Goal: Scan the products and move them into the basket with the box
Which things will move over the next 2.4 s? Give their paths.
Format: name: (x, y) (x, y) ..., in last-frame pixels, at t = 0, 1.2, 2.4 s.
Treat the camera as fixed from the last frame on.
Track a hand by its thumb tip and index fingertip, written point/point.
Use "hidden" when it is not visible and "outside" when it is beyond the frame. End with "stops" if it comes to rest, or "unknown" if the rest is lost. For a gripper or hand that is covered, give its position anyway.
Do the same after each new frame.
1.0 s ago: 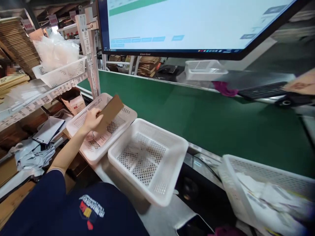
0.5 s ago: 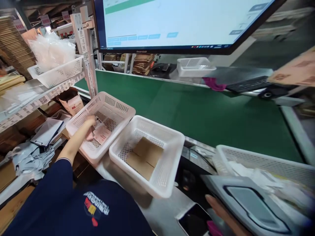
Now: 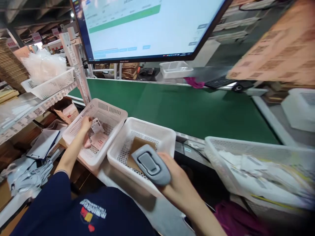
gray barcode scanner: (151, 165) (144, 152) (140, 161)
pink product packet: (99, 140) (106, 124) (141, 142)
right hand: (150, 168)/(146, 159) (142, 160)/(142, 153) (139, 168)/(137, 161)

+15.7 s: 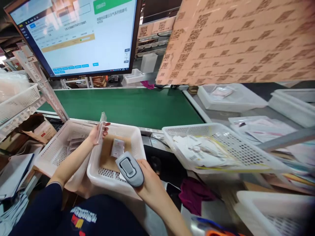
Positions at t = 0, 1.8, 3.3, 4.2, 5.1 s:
gray barcode scanner: (129, 168) (123, 165) (142, 181) (141, 169) (139, 155)
clear plastic product case: (101, 128) (119, 170) stops
clear plastic product case: hidden (89, 133) (114, 142) stops
left hand: (106, 120)/(112, 125) (89, 144)/(90, 140) unknown
right hand: (134, 178)/(126, 167) (126, 173)/(121, 166) (141, 202)/(148, 189) (139, 175)/(137, 166) (133, 161)/(136, 156)

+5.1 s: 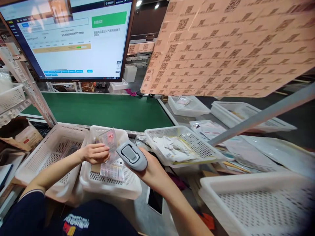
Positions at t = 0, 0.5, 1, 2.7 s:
gray barcode scanner: (131, 156) (133, 165) (135, 172) (133, 178)
clear plastic product case: (108, 144) (107, 162) (104, 165) (104, 165)
clear plastic product case: (72, 149) (72, 149) (69, 145) (109, 160)
clear plastic product case: hidden (61, 166) (61, 166) (69, 142)
left hand: (108, 157)/(108, 159) (110, 177)/(116, 165) (75, 147)/(71, 144) (69, 142)/(75, 143)

